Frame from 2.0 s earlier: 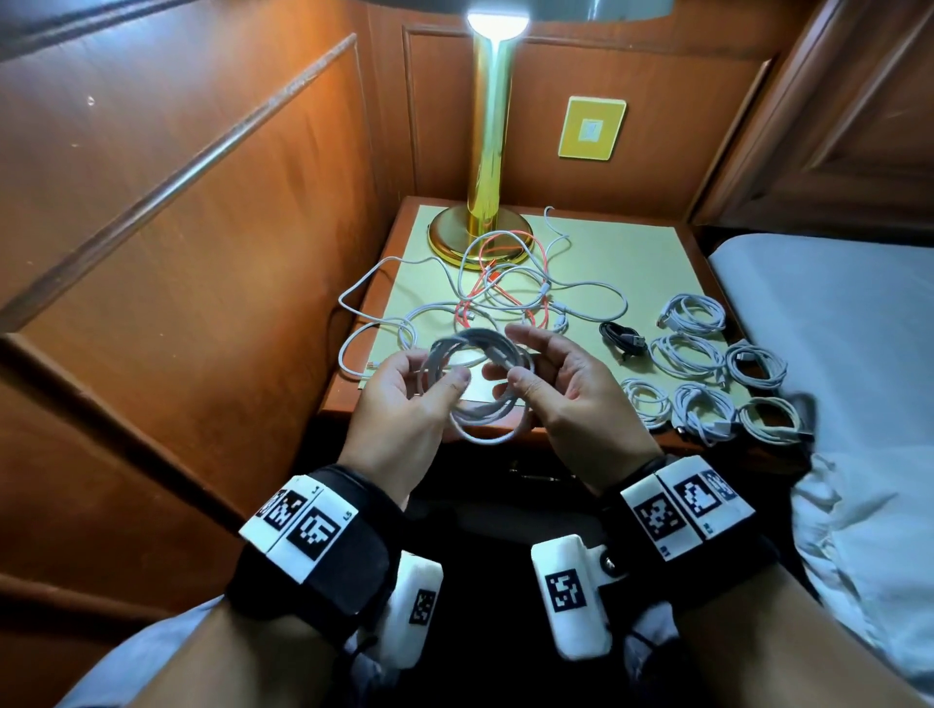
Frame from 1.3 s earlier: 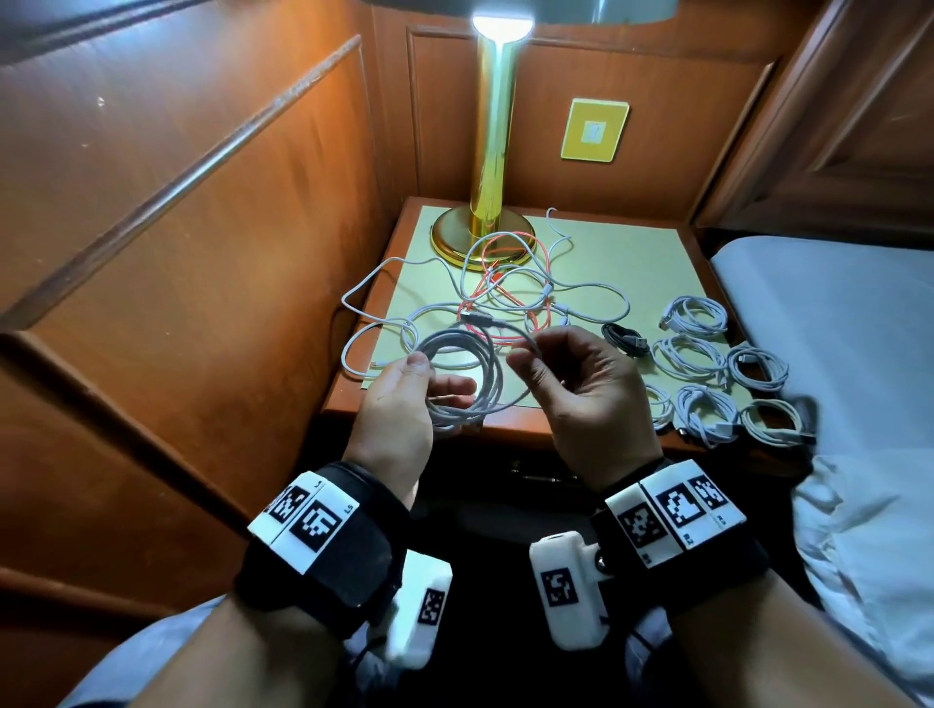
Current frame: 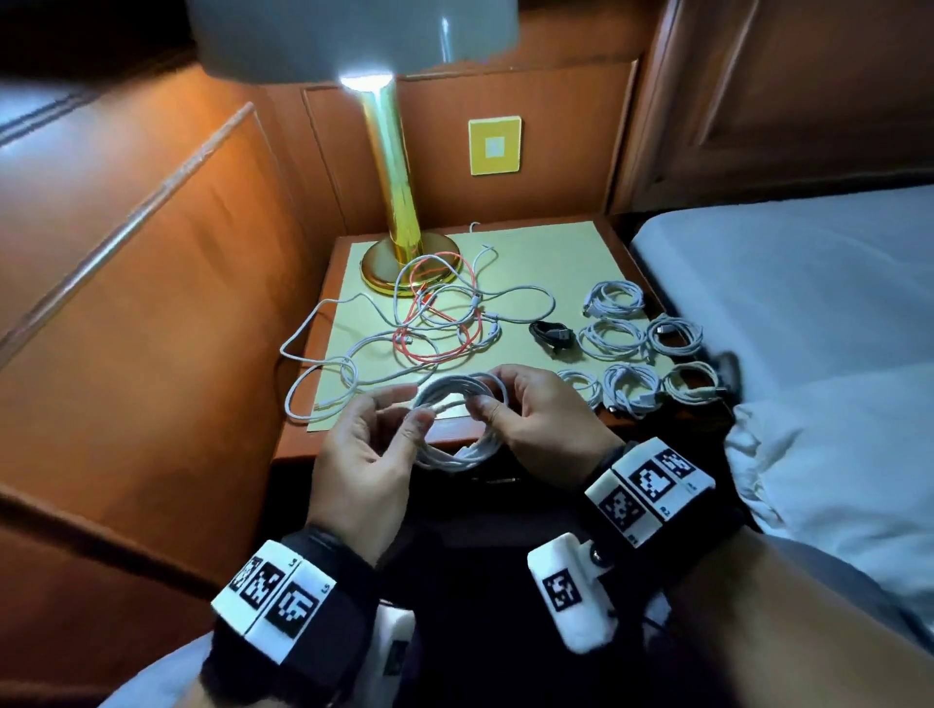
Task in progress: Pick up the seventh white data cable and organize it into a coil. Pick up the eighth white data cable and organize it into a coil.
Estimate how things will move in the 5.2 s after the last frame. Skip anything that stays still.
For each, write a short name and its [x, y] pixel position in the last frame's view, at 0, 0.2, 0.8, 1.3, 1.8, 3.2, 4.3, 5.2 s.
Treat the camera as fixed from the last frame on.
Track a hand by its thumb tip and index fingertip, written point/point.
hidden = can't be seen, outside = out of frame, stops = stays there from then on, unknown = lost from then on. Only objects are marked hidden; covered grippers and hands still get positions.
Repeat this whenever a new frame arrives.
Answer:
white data cable: [458, 420] [522, 400] [666, 379] [671, 386] [614, 373] [563, 252] hidden hidden
white data cable: [474, 296] [474, 296] [474, 296] [474, 296] [474, 296] [474, 296] [421, 252] [401, 220]
left hand: [426, 407]/[421, 392] [476, 376]/[472, 368] [593, 386]/[606, 355] [582, 340]/[583, 352] [543, 340]/[541, 338] [547, 325]/[535, 323] [476, 351]/[467, 346] [419, 320]/[368, 279]
right hand: [471, 397]/[470, 404] [516, 378]/[515, 380] [621, 353]/[606, 365] [620, 364]/[611, 363] [614, 371]/[608, 342] [570, 252]/[575, 248] [463, 232]/[473, 232] [422, 214]/[434, 227]

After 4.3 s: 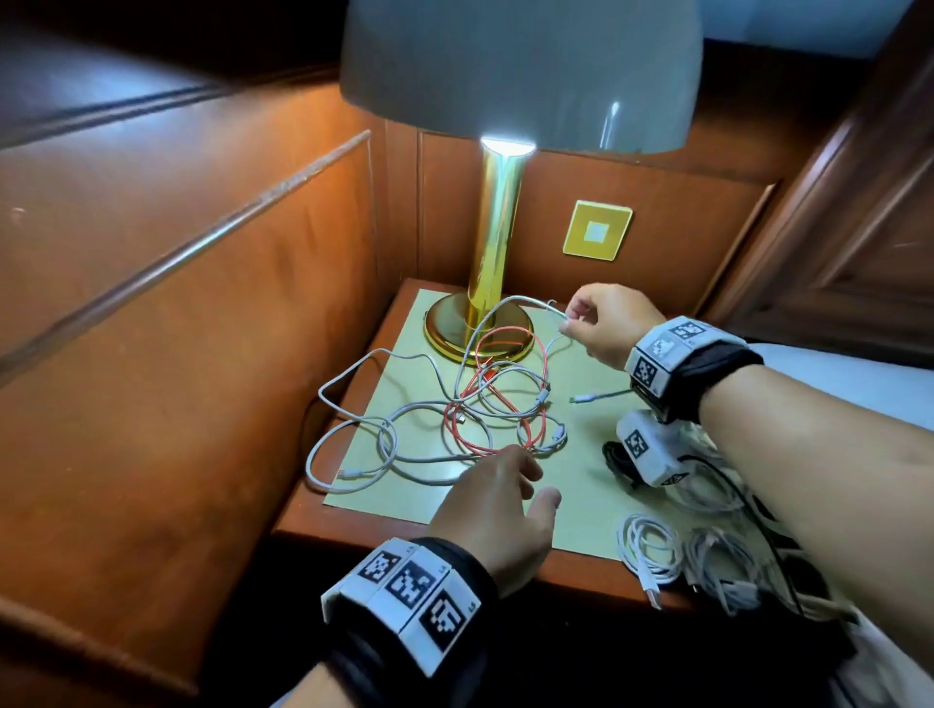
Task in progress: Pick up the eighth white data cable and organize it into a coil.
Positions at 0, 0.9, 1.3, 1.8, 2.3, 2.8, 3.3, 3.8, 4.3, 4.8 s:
white data cable: [504, 328] [521, 312] [532, 429] [529, 450] [565, 454] [513, 574] [582, 548] [584, 506] [568, 523] [520, 491]
left hand: [557, 479]/[542, 465] [501, 427]/[453, 359] [467, 398]/[493, 390] [522, 517]/[564, 523] [445, 502]/[470, 468] [490, 521]/[472, 409] [464, 473]/[463, 425] [532, 547]/[519, 471] [497, 453]/[497, 470] [498, 506]/[510, 510]
right hand: [558, 321]/[571, 326] [554, 315]/[569, 338] [580, 480]/[597, 497] [508, 470]/[523, 370] [542, 417]/[541, 403] [496, 558]/[498, 593] [528, 505]/[567, 544] [586, 471]/[583, 529] [583, 518]/[576, 526] [513, 452]/[497, 421]

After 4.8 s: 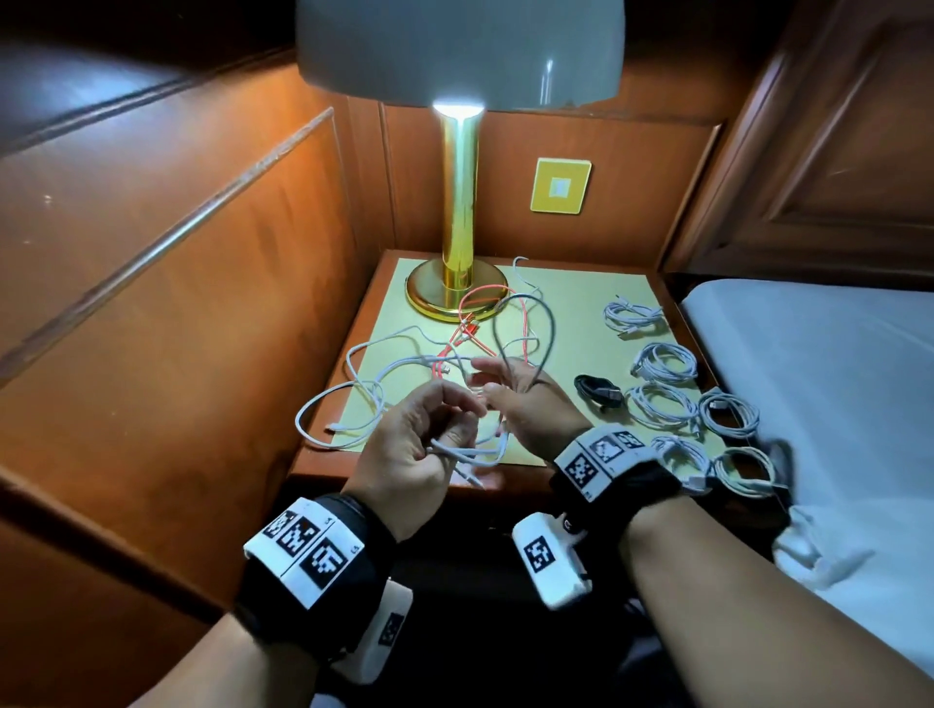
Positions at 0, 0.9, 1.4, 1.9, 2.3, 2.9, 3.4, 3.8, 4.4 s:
white data cable: [496, 416] [495, 427] [485, 503] outside outside outside outside [617, 698] outside
left hand: [472, 420]/[482, 421] [448, 487]/[476, 464] [418, 472]/[441, 462] [477, 693]/outside [460, 681]/outside outside outside/[572, 652] outside outside/[589, 685]
right hand: [489, 387]/[474, 363] [509, 394]/[476, 347] [488, 474]/[483, 470] outside outside [745, 702]/outside outside [877, 646]/[870, 646] outside

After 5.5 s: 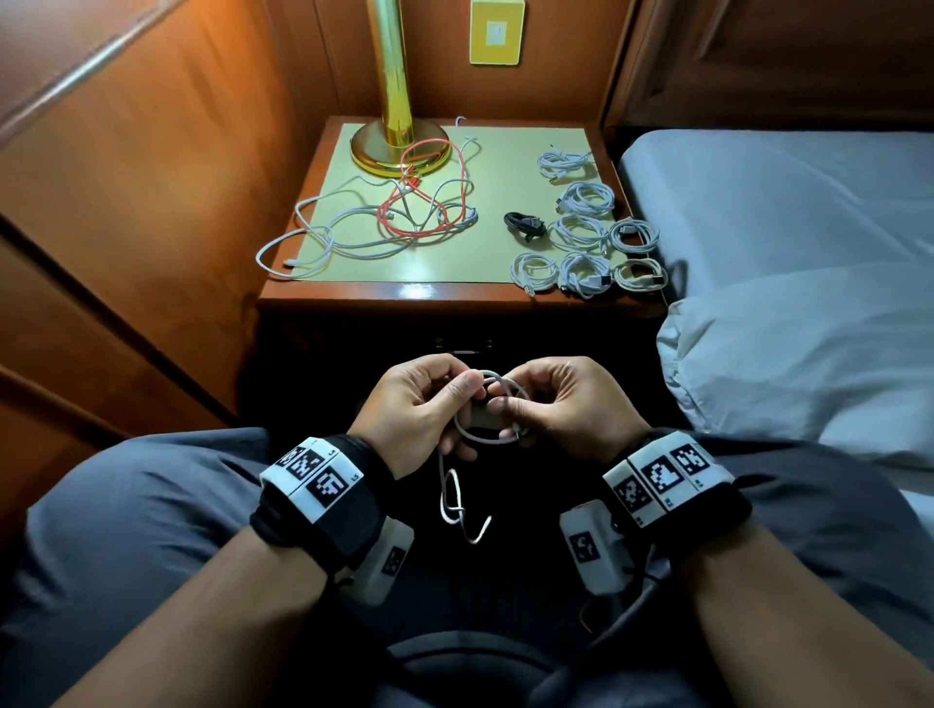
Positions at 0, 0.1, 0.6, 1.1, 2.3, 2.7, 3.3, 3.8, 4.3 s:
white data cable: [485, 418] [486, 417] [476, 407] [464, 391] [495, 400] [474, 420] [480, 421] [486, 411] [623, 312]
left hand: [474, 373]/[473, 398] [480, 377]/[478, 401] [465, 370]/[459, 378] [446, 355]/[450, 356] [473, 393]/[481, 388] [467, 377]/[469, 376] [459, 366]/[452, 364] [478, 381]/[483, 386] [394, 381]/[385, 388]
right hand: [493, 404]/[497, 398] [491, 402]/[505, 400] [486, 407]/[492, 406] [490, 405]/[505, 403] [506, 386]/[501, 411] [495, 390]/[485, 413] [492, 381]/[506, 416] [509, 366]/[503, 409] [700, 296]/[690, 314]

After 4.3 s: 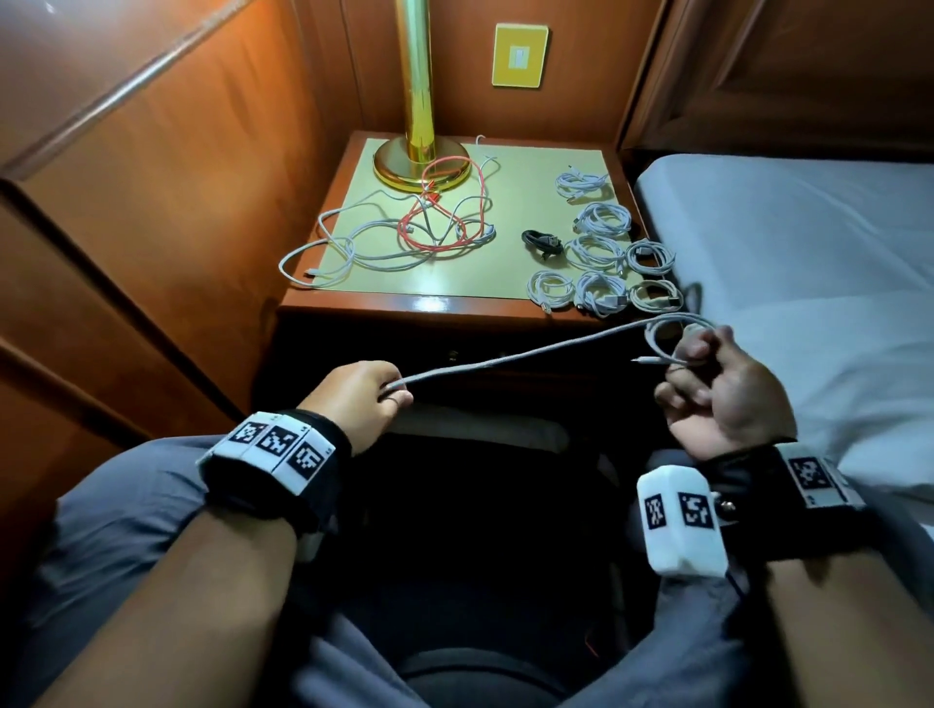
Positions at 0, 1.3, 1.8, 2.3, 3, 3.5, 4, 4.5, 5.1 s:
white data cable: [642, 333] [573, 369] [518, 444] [513, 422] [588, 359] [508, 421] [504, 445] [520, 445] [516, 445]
left hand: [410, 392]/[401, 399] [512, 421]/[518, 424] [510, 401]/[504, 378] [495, 393]/[503, 400] [442, 416]/[463, 411] [489, 411]/[494, 418] [472, 387]/[488, 390] [491, 387]/[480, 402] [509, 401]/[504, 387]
right hand: [719, 320]/[709, 338] [579, 364]/[563, 385] [528, 381]/[563, 440] [528, 384]/[521, 410] [628, 329]/[627, 370] [507, 409]/[511, 440] [502, 403]/[513, 449] [525, 396]/[536, 443] [519, 397]/[522, 444]

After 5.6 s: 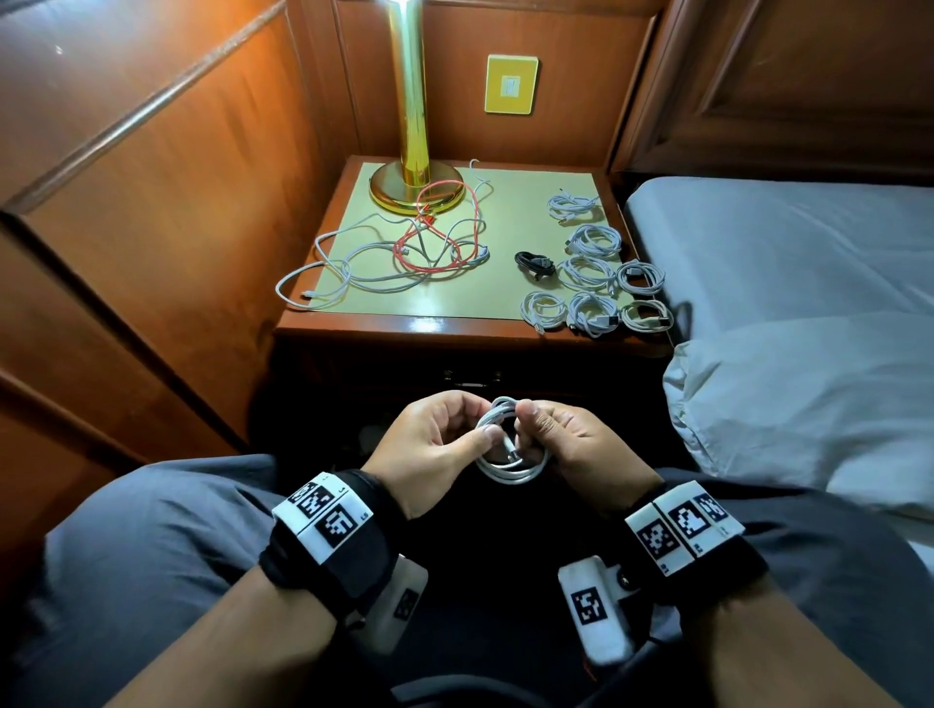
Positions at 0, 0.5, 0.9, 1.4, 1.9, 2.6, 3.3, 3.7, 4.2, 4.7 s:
white data cable: [509, 441] [504, 450] [505, 445] [497, 440] [509, 416] [508, 418] [507, 427] [503, 429] [489, 405] [505, 324]
left hand: [500, 430]/[497, 421] [488, 456]/[487, 435] [493, 428]/[470, 438] [477, 401]/[452, 437] [470, 391]/[445, 421] [481, 423]/[469, 434] [489, 435]/[498, 417] [471, 406]/[486, 418] [459, 388]/[471, 398] [481, 302]/[488, 317]
right hand: [521, 398]/[523, 447] [509, 406]/[492, 440] [512, 408]/[508, 452] [509, 413]/[522, 450] [534, 404]/[539, 424] [525, 400]/[536, 434] [529, 403]/[517, 429] [516, 413]/[513, 430] [525, 400]/[518, 406] [522, 298]/[519, 291]

